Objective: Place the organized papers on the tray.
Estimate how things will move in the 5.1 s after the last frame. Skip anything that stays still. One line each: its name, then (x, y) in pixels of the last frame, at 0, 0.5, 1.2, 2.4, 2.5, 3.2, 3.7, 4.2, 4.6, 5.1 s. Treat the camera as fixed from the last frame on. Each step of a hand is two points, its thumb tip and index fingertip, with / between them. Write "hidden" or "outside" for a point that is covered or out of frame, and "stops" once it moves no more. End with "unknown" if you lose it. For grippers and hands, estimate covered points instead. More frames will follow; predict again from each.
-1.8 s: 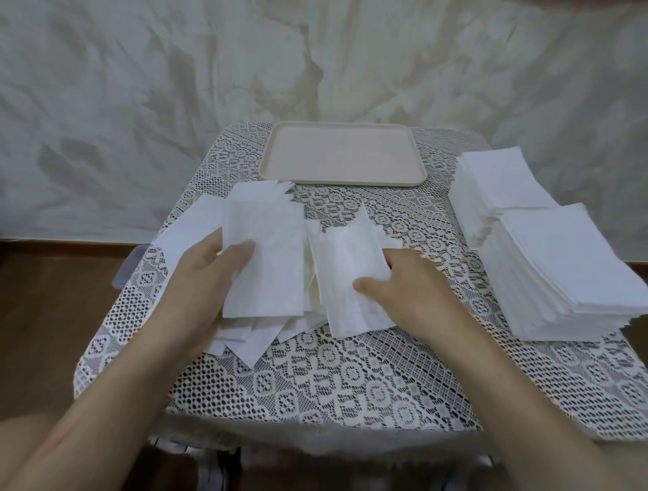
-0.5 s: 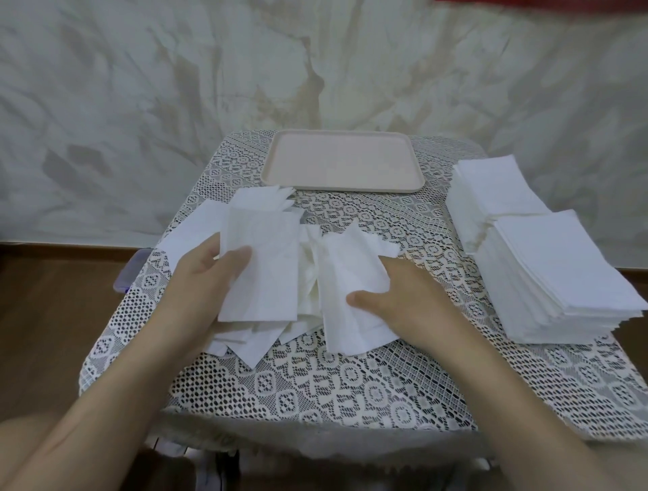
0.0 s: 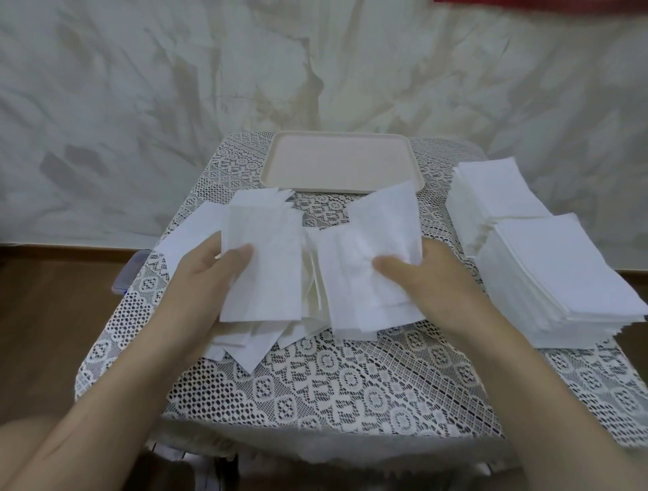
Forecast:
stack of white paper napkins: (263, 264) (264, 265) (271, 285) (283, 283) (284, 281) (284, 281) (286, 281) (302, 275) (301, 275) (267, 266)
small bunch of white napkins: (372, 263) (371, 266) (332, 267) (335, 265) (336, 265) (325, 259) (329, 262) hidden hidden hidden
left hand: (245, 247)/(264, 238) (246, 246)/(265, 234) (274, 252)/(302, 259) (272, 249)/(301, 251) (275, 250)/(302, 254) (274, 249)/(298, 248) (273, 252)/(295, 247) (274, 241)/(299, 243) (294, 262)/(298, 246) (257, 252)/(268, 253)
right hand: (376, 256)/(372, 261) (373, 259)/(371, 257) (329, 261)/(325, 261) (336, 266)/(333, 266) (338, 263)/(334, 266) (340, 261)/(334, 257) (352, 254)/(356, 262) (323, 271)/(324, 277) (320, 270)/(334, 264) (352, 269)/(353, 273)

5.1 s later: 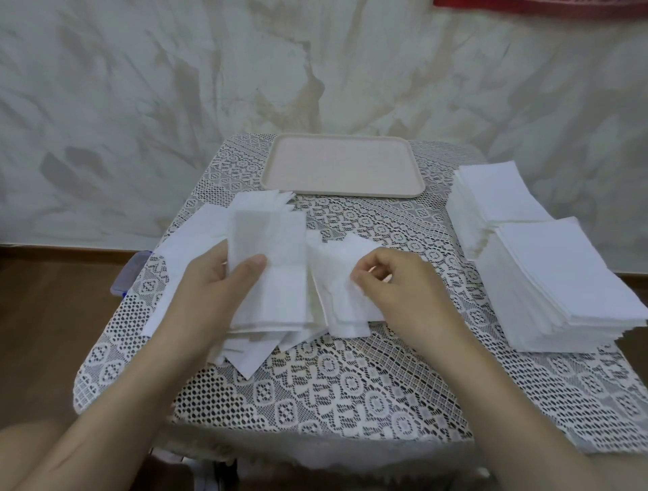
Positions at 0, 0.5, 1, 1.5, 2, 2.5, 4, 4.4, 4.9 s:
stack of white paper napkins: (268, 269) (266, 271) (270, 266) (271, 268) (266, 266) (266, 266) (263, 266) (269, 262) (285, 247)
small bunch of white napkins: (354, 273) (355, 268) (378, 257) (383, 263) (362, 284) (369, 289) (362, 272) (377, 270) (387, 239)
left hand: (258, 256)/(269, 256) (257, 255)/(271, 255) (260, 249)/(274, 247) (260, 252)/(273, 253) (256, 251)/(273, 248) (263, 246)/(273, 244) (250, 247)/(268, 240) (258, 244)/(275, 238) (266, 235)/(285, 226)
right hand: (353, 272)/(354, 277) (333, 304)/(339, 295) (371, 272)/(370, 282) (384, 273)/(403, 253) (372, 279)/(366, 269) (386, 271)/(399, 282) (384, 262)/(390, 261) (396, 255)/(392, 245) (398, 237)/(394, 233)

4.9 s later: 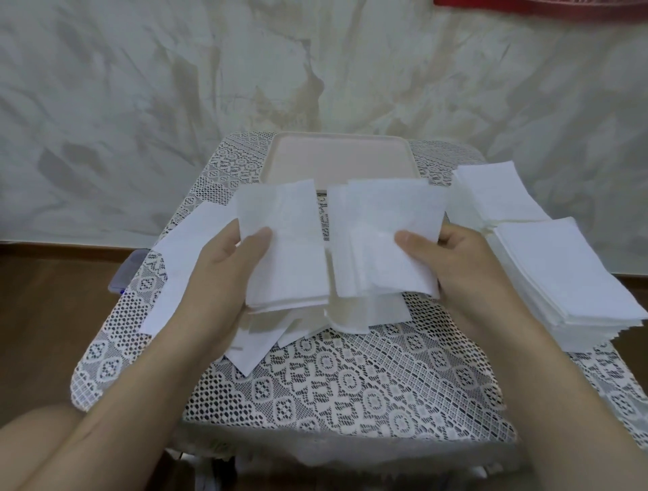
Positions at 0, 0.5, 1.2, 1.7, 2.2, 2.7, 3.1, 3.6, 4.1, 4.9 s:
stack of white paper napkins: (283, 245) (300, 266) (308, 266) (314, 268) (318, 271) (304, 235) (281, 268) (273, 243) (283, 260) (295, 276)
small bunch of white napkins: (385, 238) (345, 260) (332, 266) (331, 269) hidden hidden hidden hidden hidden hidden
left hand: (264, 233)/(283, 224) (281, 238)/(307, 235) (280, 237)/(298, 230) (286, 246)/(307, 236) (298, 248)/(312, 232) (261, 233)/(258, 219) (269, 259)/(259, 238) (253, 250)/(241, 229) (273, 265)/(266, 246) (293, 251)/(284, 223)
right hand: (396, 236)/(392, 232) (352, 252)/(351, 249) (348, 255)/(350, 261) (352, 256)/(351, 267) (343, 254)/(353, 261) (345, 244)/(342, 235) (300, 268)/(305, 246) (316, 255)/(312, 237) (308, 273)/(310, 260) (312, 258)/(304, 261)

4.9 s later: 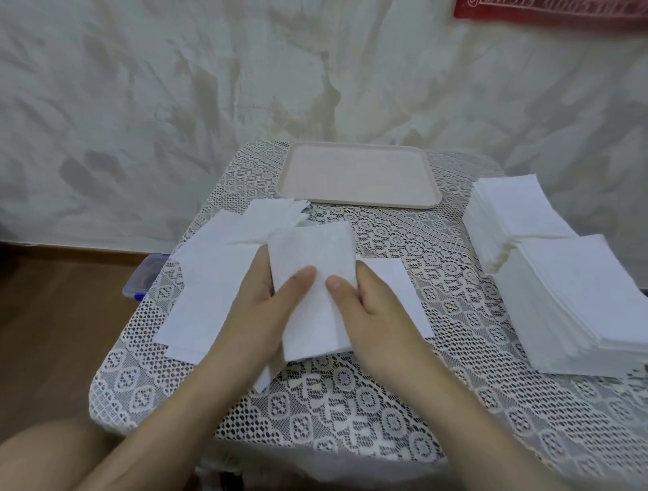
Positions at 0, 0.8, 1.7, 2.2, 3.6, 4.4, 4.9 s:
stack of white paper napkins: (315, 290) (287, 278) (280, 276) (272, 279) (271, 280) (253, 273) (250, 274)
small bunch of white napkins: (400, 289) (370, 300) (384, 281) (361, 297) (371, 287) (354, 263) (332, 290)
left hand: (314, 265)/(304, 235) (275, 257)/(278, 254) (263, 254)/(271, 243) (258, 260)/(268, 245) (255, 258)/(265, 247) (234, 253)/(246, 249) (230, 252)/(244, 242)
right hand: (333, 272)/(323, 274) (366, 284)/(367, 253) (401, 277)/(406, 287) (369, 294)/(373, 287) (380, 278)/(377, 276) (363, 256)/(358, 259) (327, 292)/(331, 294)

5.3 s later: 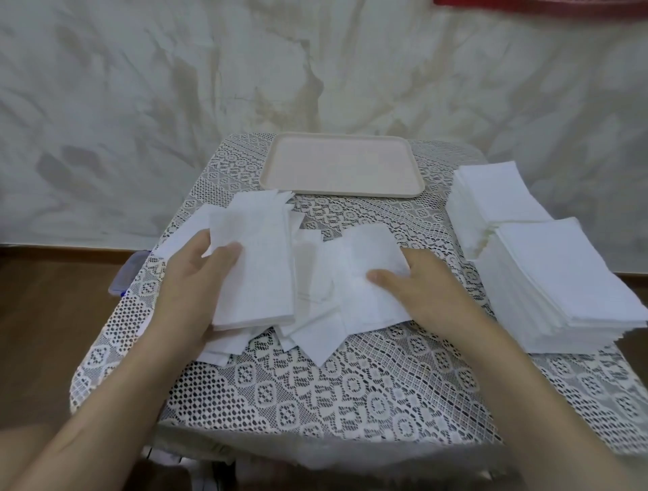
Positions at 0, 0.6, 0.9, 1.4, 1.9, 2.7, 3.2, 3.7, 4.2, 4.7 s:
stack of white paper napkins: (253, 266) (245, 268) (244, 268) (253, 269) (243, 269) (275, 273) (285, 283) (299, 283) (303, 279) (300, 277)
small bunch of white napkins: (367, 277) (330, 268) (335, 269) (381, 282) (348, 283) (372, 257) (332, 280) (329, 266) hidden hidden
left hand: (233, 241)/(245, 232) (227, 244)/(239, 240) (226, 244)/(239, 240) (234, 244)/(246, 238) (227, 246)/(239, 235) (253, 246)/(268, 234) (267, 257)/(287, 242) (275, 263)/(291, 243) (274, 259)/(285, 236) (287, 261)/(286, 236)
right hand: (369, 270)/(371, 277) (325, 265)/(334, 267) (340, 265)/(350, 275) (378, 272)/(384, 280) (346, 269)/(354, 270) (377, 244)/(377, 244) (329, 264)/(328, 274) (330, 254)/(331, 259) (332, 258)/(338, 273) (320, 258)/(328, 255)

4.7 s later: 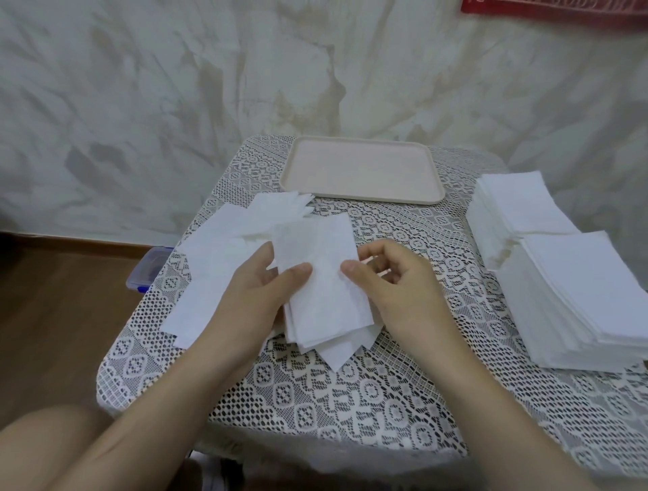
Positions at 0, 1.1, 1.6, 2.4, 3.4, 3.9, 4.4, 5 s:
stack of white paper napkins: (322, 279) (303, 240) (297, 274) (224, 251) (292, 259) (288, 269) (286, 274) (286, 267)
single white paper napkin: hidden hidden hidden hidden (403, 329) (402, 334) (395, 335) (393, 340)
loose cluster of white napkins: (275, 209) (275, 209) (275, 209) (280, 207) (370, 236) stops
left hand: (310, 263)/(309, 238) (279, 256)/(279, 239) (293, 264)/(288, 244) (214, 235)/(221, 232) (283, 238)/(293, 238) (280, 250)/(291, 244) (278, 254)/(288, 248) (277, 249)/(290, 242)
right hand: (343, 261)/(350, 259) (332, 263)/(332, 247) (312, 261)/(310, 262) (279, 243)/(277, 237) (386, 258)/(382, 243) (394, 306)/(406, 303) (382, 310)/(393, 289) (381, 321)/(422, 318)

